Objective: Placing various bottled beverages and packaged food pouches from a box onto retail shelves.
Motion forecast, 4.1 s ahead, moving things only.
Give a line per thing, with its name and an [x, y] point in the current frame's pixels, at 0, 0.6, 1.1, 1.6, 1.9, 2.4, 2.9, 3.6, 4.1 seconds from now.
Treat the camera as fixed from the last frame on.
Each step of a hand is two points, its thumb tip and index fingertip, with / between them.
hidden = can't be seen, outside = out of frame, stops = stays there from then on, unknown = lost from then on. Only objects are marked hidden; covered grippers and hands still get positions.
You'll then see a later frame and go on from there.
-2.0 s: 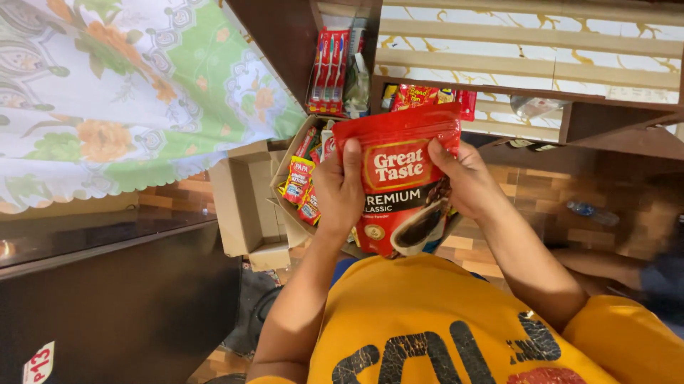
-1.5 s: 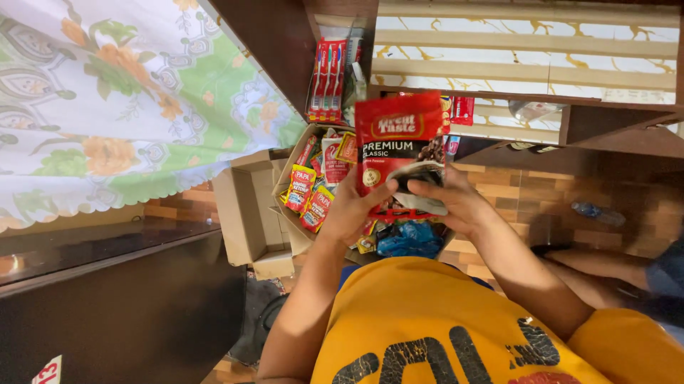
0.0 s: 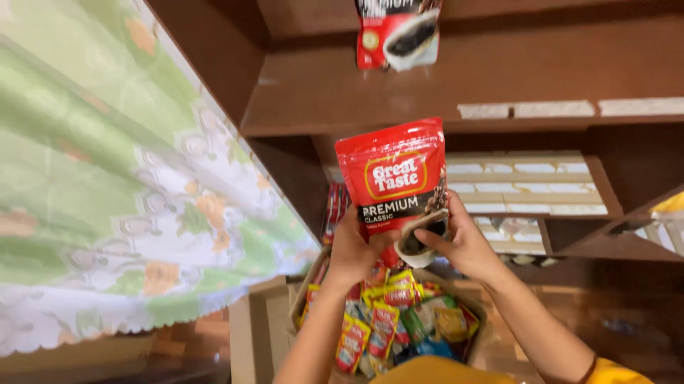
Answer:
red Great Taste coffee pouch: [398, 193] [397, 121] [403, 51] [403, 33] [405, 36] [405, 39] [404, 36] [407, 24] hidden
left hand: [400, 233]/[385, 198] [392, 188]/[369, 120] [388, 117]/[351, 53] [390, 102]/[365, 57] [392, 98]/[365, 57] [394, 102]/[366, 62] [392, 101]/[365, 61] [371, 102]/[346, 81] [311, 285]/[301, 280]
right hand: [417, 236]/[423, 192] [411, 167]/[426, 131] [408, 117]/[443, 56] [408, 98]/[441, 48] [409, 97]/[448, 44] [412, 100]/[454, 46] [410, 98]/[451, 44] [425, 104]/[447, 87] [375, 275]/[373, 257]

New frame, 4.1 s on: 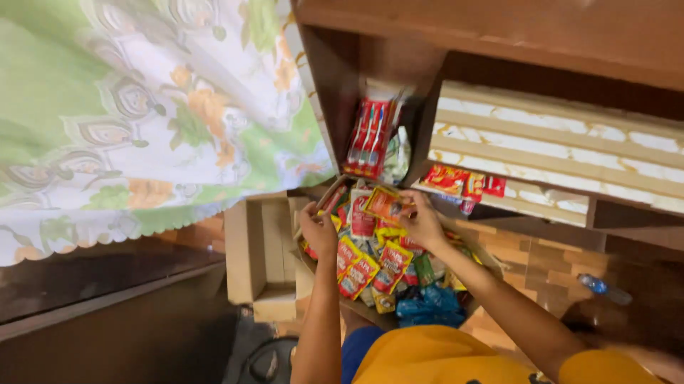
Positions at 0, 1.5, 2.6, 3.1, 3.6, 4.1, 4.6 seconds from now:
Silver Swan soy sauce pouch: hidden [380, 231] [402, 208] [404, 200] [409, 226] [432, 232] [429, 216]
left hand: [325, 211]/[314, 204] [381, 235]/[379, 234] [395, 221]/[403, 201] [393, 235]/[400, 215] [406, 251]/[409, 234] [422, 231]/[420, 223] [412, 203]/[420, 205]
right hand: [401, 214]/[403, 194] [389, 219]/[385, 219] [412, 206]/[401, 198] [413, 215]/[407, 198] [423, 224]/[412, 220] [450, 230]/[446, 220] [459, 208]/[449, 203]

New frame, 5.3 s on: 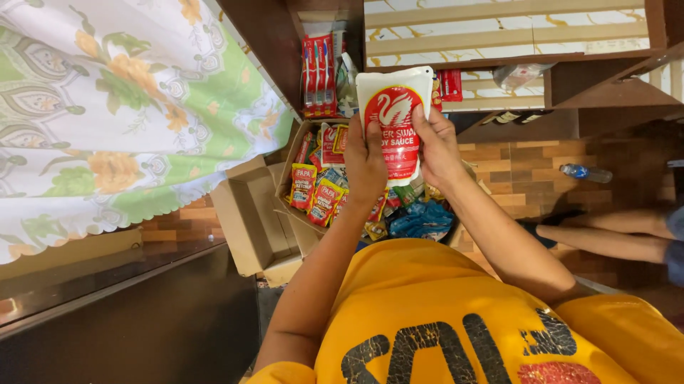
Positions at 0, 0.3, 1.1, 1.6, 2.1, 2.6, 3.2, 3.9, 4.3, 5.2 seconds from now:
Silver Swan soy sauce pouch: [395, 126] [390, 126] [382, 102] outside outside outside outside outside outside outside
left hand: [373, 122]/[379, 114] [374, 122]/[374, 112] [398, 152]/[363, 85] [375, 23]/outside outside outside outside outside outside outside
right hand: [416, 111]/[403, 107] [425, 100]/[403, 102] [400, 134]/[395, 119] [377, 12]/outside outside outside outside outside outside outside

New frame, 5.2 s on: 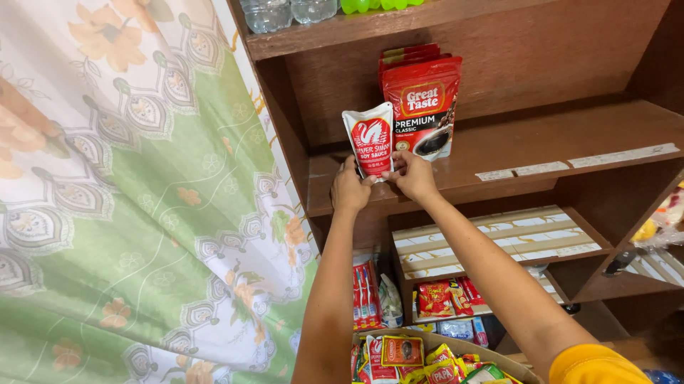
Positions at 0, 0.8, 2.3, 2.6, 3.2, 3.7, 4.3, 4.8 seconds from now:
Silver Swan soy sauce pouch: [379, 361] [379, 361] [379, 361] [379, 361] [392, 317] [393, 324] [393, 323] [403, 343]
left hand: [373, 178]/[355, 158] [371, 176]/[357, 159] [352, 271]/[347, 265] [373, 365]/[366, 359] [403, 378]/[390, 374] outside [416, 379]/[405, 383] outside
right hand: [383, 174]/[392, 157] [383, 178]/[389, 159] [398, 270]/[395, 261] [414, 360]/[415, 344] outside/[411, 368] outside/[416, 376] outside/[414, 370] outside

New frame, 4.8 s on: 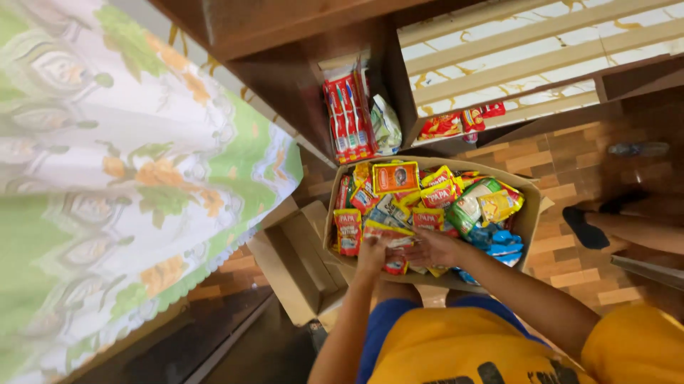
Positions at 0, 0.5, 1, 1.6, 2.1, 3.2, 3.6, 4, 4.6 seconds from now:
Silver Swan soy sauce pouch: [389, 239] [431, 261] [493, 318] outside [522, 339] [505, 296] [498, 324] [516, 279] outside
left hand: [386, 235]/[392, 237] [414, 245]/[382, 220] [398, 210]/[410, 210] [407, 229]/[425, 224] [401, 197]/[415, 195] [433, 200]/[420, 176] [436, 229]/[442, 210] [422, 228]/[393, 181] [428, 228]/[418, 218]
right hand: [413, 226]/[401, 240] [421, 211]/[406, 213] [454, 232]/[431, 191] [461, 180]/[436, 186] [454, 194]/[435, 181] [446, 167]/[429, 171] [443, 186]/[430, 196] [459, 190]/[442, 173] [456, 177]/[433, 174]

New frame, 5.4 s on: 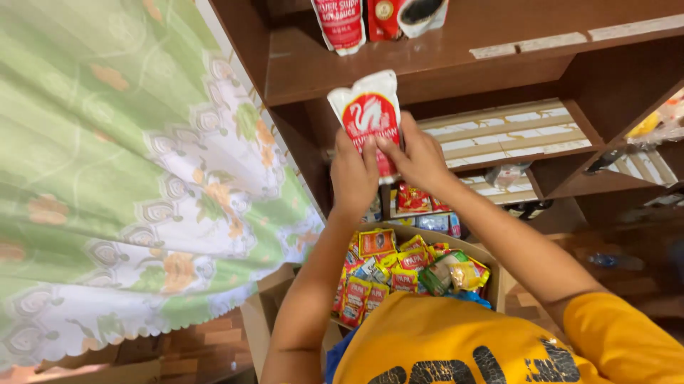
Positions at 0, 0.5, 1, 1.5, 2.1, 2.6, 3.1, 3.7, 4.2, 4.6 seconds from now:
Silver Swan soy sauce pouch: [369, 125] [355, 30] [350, 30] [349, 26] [353, 30] [349, 38] [357, 35] [355, 36] [353, 30] [357, 35]
left hand: [372, 139]/[355, 131] [353, 40]/[333, 31] [350, 52]/[326, 28] [351, 60]/[333, 45] [354, 64]/[335, 42] [354, 70]/[338, 48] [357, 62]/[341, 47] [357, 72]/[335, 43] [360, 69]/[336, 45] [364, 73]/[339, 53]
right hand: [379, 139]/[393, 126] [362, 42]/[373, 21] [360, 50]/[369, 29] [358, 57]/[371, 39] [359, 58]/[377, 41] [359, 63]/[377, 47] [364, 62]/[382, 51] [363, 65]/[380, 57] [370, 63]/[380, 46] [370, 69]/[381, 49]

